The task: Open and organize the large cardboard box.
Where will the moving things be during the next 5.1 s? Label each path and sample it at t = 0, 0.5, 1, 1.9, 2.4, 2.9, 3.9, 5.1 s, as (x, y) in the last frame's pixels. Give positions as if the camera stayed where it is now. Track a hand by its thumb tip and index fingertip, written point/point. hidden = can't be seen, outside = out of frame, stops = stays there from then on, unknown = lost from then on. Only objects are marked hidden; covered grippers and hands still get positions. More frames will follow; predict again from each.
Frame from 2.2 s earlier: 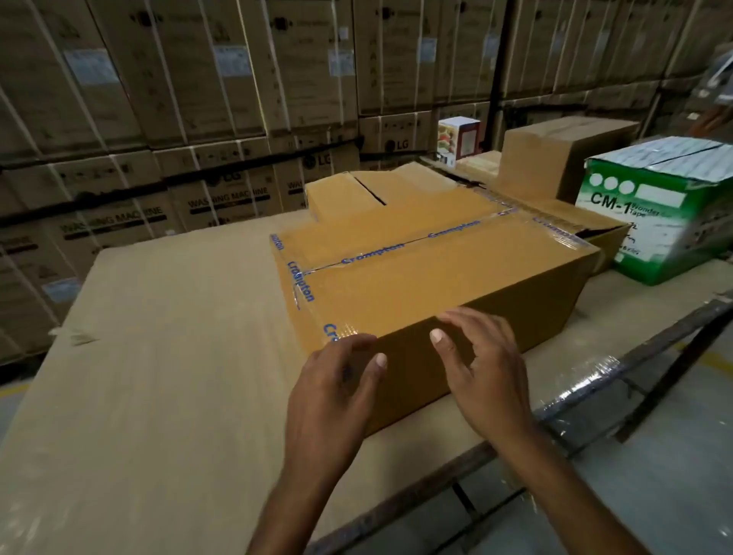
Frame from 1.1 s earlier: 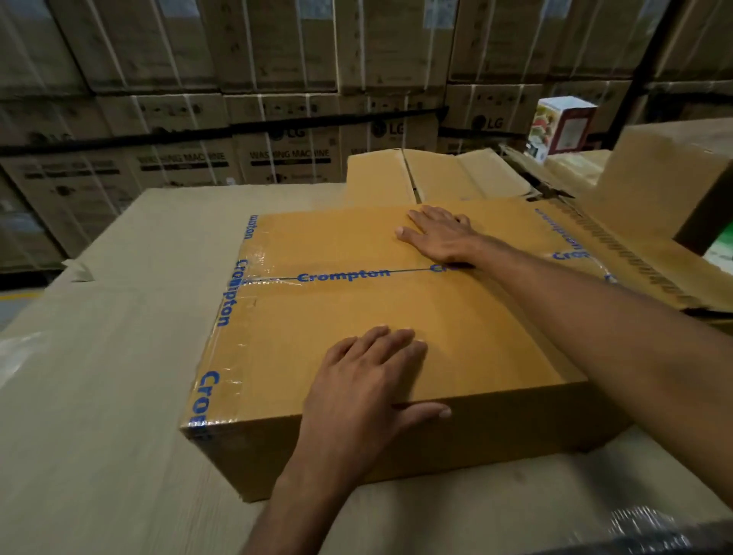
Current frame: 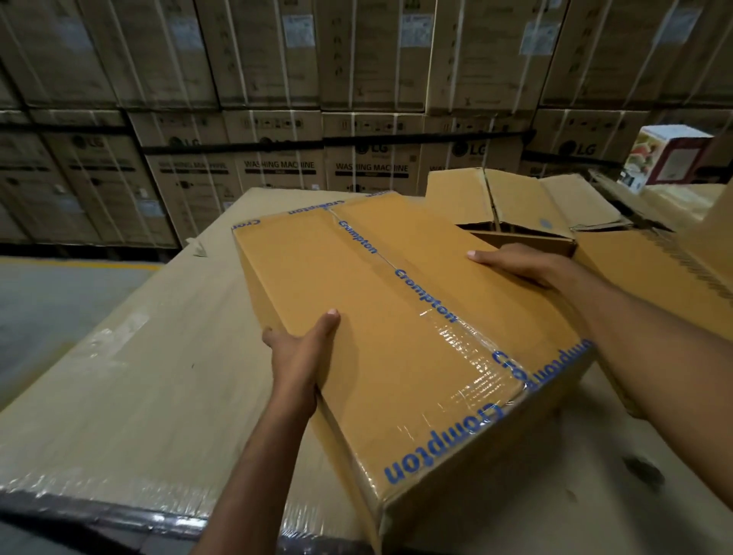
large brown cardboard box with Crompton tape: (407, 343) (373, 321) (214, 315) (150, 319) (125, 310) (91, 299) (47, 275) (61, 262)
left hand: (335, 311)/(280, 320) (260, 246)/(236, 252) (120, 222)/(122, 223) (70, 254)/(79, 267) (181, 390)/(223, 314) (187, 328)/(202, 282) outside outside
right hand: (468, 256)/(485, 274) (441, 234)/(457, 241) (299, 253)/(337, 261) (245, 336)/(246, 368) (252, 320)/(250, 326) (263, 342)/(250, 352) (200, 240)/(159, 246) (17, 147)/(120, 179)

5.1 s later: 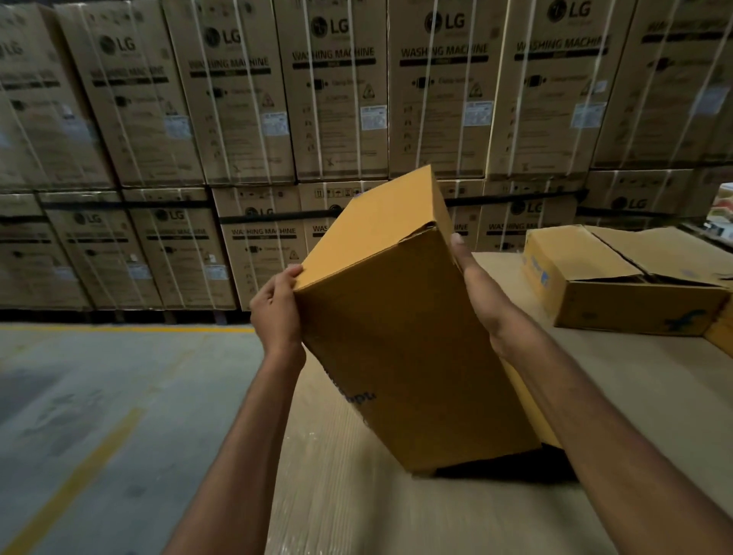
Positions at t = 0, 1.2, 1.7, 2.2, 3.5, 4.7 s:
large brown cardboard box with Crompton tape: (412, 326) (404, 352) (413, 356) (422, 352) (403, 356) (393, 369)
left hand: (290, 276)/(303, 270) (339, 299)/(348, 296) (528, 382)/(522, 357) (482, 333)/(471, 301) (264, 357)/(272, 346) (369, 344)/(358, 355)
right hand: (453, 230)/(439, 251) (423, 325)/(423, 337) (554, 363)/(580, 380) (538, 360)/(550, 331) (305, 344)/(282, 339) (422, 365)/(425, 375)

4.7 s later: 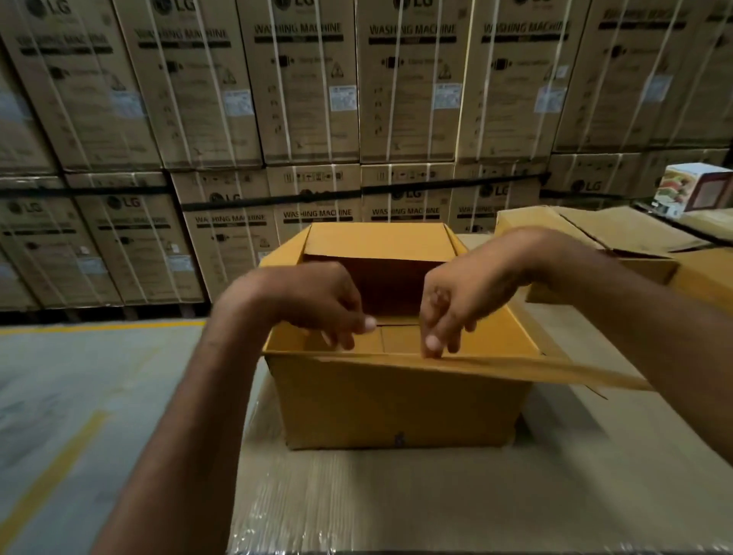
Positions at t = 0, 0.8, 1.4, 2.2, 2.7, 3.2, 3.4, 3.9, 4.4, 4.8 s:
large brown cardboard box with Crompton tape: (395, 343) (399, 346) (388, 318) (381, 308) (384, 317) (391, 341) (383, 359) (382, 365) (398, 362) (307, 348)
left hand: (370, 320)/(358, 332) (390, 317)/(382, 319) (381, 269)/(374, 233) (351, 245)/(346, 217) (316, 261)/(315, 226) (291, 291)/(288, 271) (279, 304)/(276, 284) (276, 311)/(270, 292) (300, 302)/(291, 277) (461, 266)/(452, 244)
right hand: (424, 337)/(426, 348) (400, 307)/(397, 307) (403, 276)/(396, 246) (416, 244)/(411, 217) (441, 270)/(430, 258) (491, 304)/(474, 295) (489, 317)/(475, 311) (491, 326)/(477, 320) (491, 317)/(478, 306) (505, 277)/(508, 266)

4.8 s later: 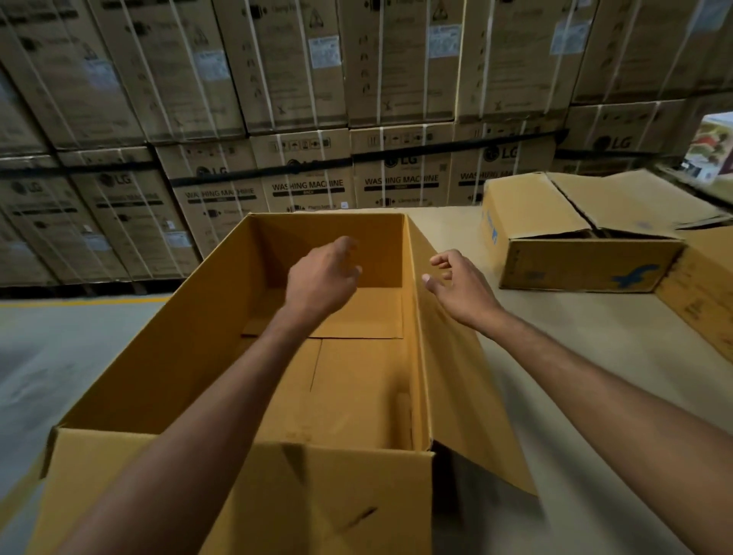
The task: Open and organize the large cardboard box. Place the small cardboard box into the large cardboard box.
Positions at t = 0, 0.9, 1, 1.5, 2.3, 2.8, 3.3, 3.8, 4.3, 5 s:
small cardboard box with blue Flipkart logo: (573, 231) (573, 231) (573, 231) (573, 231) (559, 241) (590, 251) (637, 309) (688, 185) (398, 158) (297, 286)
left hand: (360, 264)/(354, 236) (574, 255)/(561, 245) (590, 254)/(574, 246) (590, 219)/(565, 217) (539, 229)/(504, 233) (578, 250)/(519, 247) (624, 312)/(539, 298) (666, 169)/(599, 136) (263, 161)/(238, 153) (121, 281)/(122, 281)
right hand: (423, 275)/(431, 260) (607, 265)/(609, 260) (626, 261)/(626, 257) (646, 228)/(649, 236) (625, 238)/(662, 239) (710, 239)/outside outside outside (576, 148)/(613, 140) (328, 279)/(376, 288)

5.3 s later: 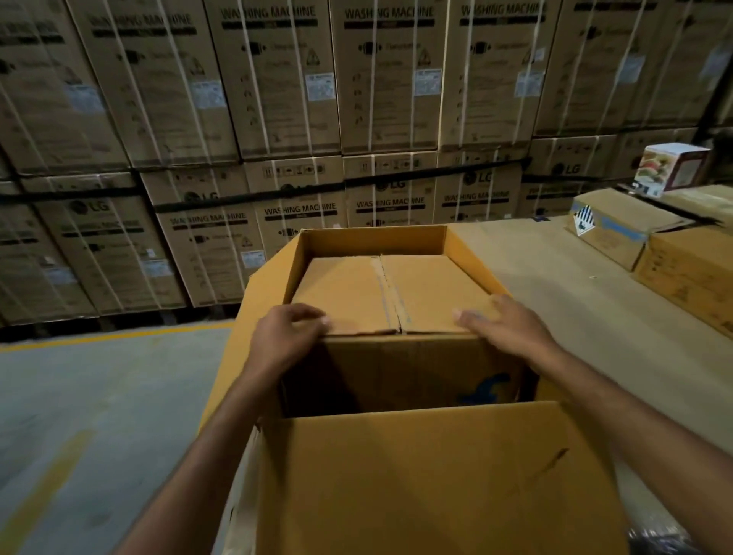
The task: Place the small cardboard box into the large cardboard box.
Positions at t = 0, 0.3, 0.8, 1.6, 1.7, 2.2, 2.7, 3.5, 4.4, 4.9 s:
small cardboard box with blue Flipkart logo: (395, 320) (392, 330) (392, 326) (384, 324) (382, 326) (385, 329) (384, 326) (402, 321) (392, 338) (386, 334)
left hand: (342, 327)/(336, 321) (371, 400)/(380, 359) (399, 371)/(394, 346) (292, 286)/(297, 265) (242, 286)/(254, 270) (280, 311)/(291, 294) (428, 345)/(435, 332) (449, 325)/(437, 309) (416, 405)/(403, 401) (390, 340)/(376, 336)
right hand: (450, 324)/(483, 314) (444, 373)/(474, 332) (404, 345)/(388, 334) (311, 307)/(296, 277) (293, 309)/(273, 270) (306, 338)/(294, 320) (415, 317)/(409, 313) (476, 306)/(472, 310) (520, 398)/(480, 374) (472, 286)/(483, 253)

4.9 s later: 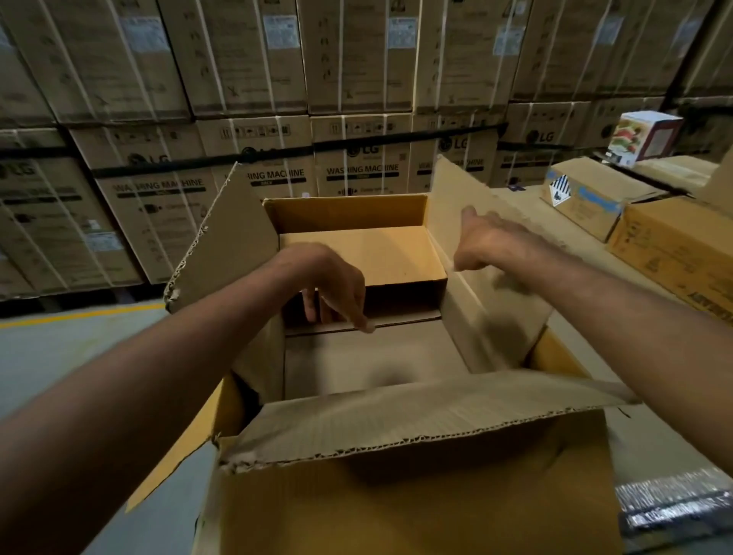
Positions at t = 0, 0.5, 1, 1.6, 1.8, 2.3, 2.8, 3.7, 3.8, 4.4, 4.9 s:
small cardboard box with blue Flipkart logo: (366, 320) (367, 319) (358, 294) (361, 308) (361, 305) (366, 307) (400, 303) (424, 294) (416, 295) (393, 300) (375, 300)
left hand: (373, 329)/(356, 323) (353, 314)/(343, 293) (321, 218)/(308, 178) (317, 227)/(310, 192) (329, 239)/(325, 213) (363, 250)/(355, 235) (499, 289)/(474, 274) (512, 342)/(483, 300) (469, 348)/(443, 311) (388, 352)/(382, 327) (172, 331)/(196, 315)
right hand: (461, 264)/(473, 226) (396, 309)/(381, 280) (390, 211)/(376, 163) (391, 226)/(378, 191) (398, 232)/(392, 227) (424, 240)/(421, 242) (543, 274)/(537, 250) (569, 262)/(552, 248) (552, 266)/(541, 248) (402, 334)/(377, 325) (302, 341)/(239, 310)

